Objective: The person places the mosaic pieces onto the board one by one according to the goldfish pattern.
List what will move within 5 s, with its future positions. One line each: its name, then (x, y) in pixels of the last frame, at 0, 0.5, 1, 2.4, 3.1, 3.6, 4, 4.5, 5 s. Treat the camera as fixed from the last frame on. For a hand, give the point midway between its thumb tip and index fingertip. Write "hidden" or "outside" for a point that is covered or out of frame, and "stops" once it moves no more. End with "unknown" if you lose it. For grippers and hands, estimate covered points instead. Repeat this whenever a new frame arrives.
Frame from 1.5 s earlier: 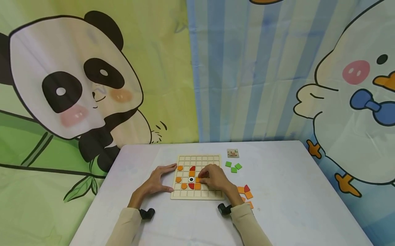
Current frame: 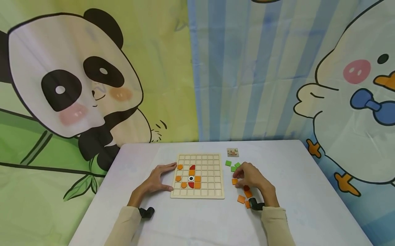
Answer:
orange square tile: (235, 182) (230, 179) (217, 175) (201, 172) stops
right hand: (234, 183) (230, 181) (216, 177) (200, 174) (199, 173) (197, 173) (207, 171) (228, 179) (239, 198)

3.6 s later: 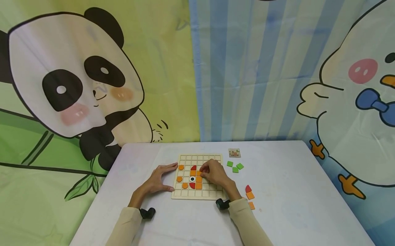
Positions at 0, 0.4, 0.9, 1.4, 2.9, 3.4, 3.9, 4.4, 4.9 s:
orange square tile: (243, 200) (243, 200) (243, 200) (242, 200) (235, 188) (228, 186) (218, 185) (211, 186) (208, 186)
right hand: (198, 174) (209, 171) (230, 180) (241, 199) (235, 191) (228, 188) (218, 187) (210, 187) (207, 187)

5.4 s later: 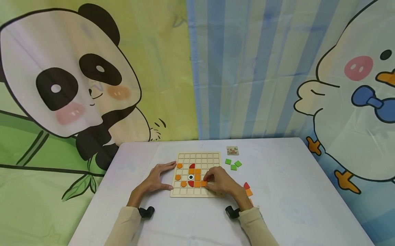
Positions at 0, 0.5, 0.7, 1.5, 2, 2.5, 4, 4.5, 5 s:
orange square tile: (249, 203) (249, 203) (249, 203) (249, 203) (249, 203) (248, 204) (215, 181) (209, 178) (206, 177)
right hand: (203, 185) (204, 186) (204, 185) (216, 185) (239, 199) (248, 206) (214, 182) (208, 178) (204, 178)

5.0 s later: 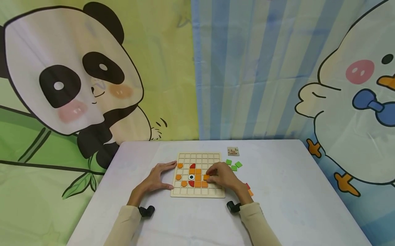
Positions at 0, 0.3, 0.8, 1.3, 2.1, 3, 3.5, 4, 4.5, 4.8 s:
orange square tile: hidden hidden hidden hidden (248, 193) (240, 186) (218, 173) (208, 170) (207, 171) (205, 172)
right hand: (205, 178) (205, 177) (204, 178) (219, 178) (249, 196) (238, 189) (217, 175) (206, 171) stops

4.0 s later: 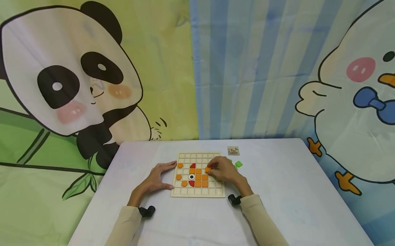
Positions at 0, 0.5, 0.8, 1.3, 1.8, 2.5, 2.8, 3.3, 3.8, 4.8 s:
red quarter-circle tile: (247, 186) (247, 186) (247, 186) (247, 186) (247, 186) (247, 186) (244, 186) (243, 187) (242, 186) (217, 182)
right hand: (206, 171) (206, 171) (205, 171) (205, 171) (216, 169) (247, 189) (243, 188) (241, 188) (241, 188) (215, 183)

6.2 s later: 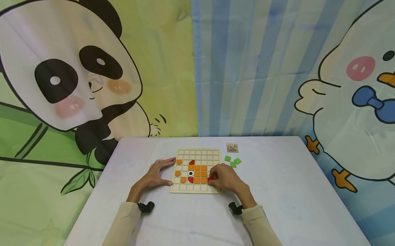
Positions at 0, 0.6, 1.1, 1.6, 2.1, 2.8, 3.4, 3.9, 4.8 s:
green square tile: (233, 165) (233, 165) (233, 165) (233, 165) (233, 165) (233, 165) (228, 169) (218, 163) (217, 163)
right hand: (208, 183) (207, 182) (207, 181) (207, 181) (208, 180) (232, 166) (227, 169) (216, 164) (215, 163)

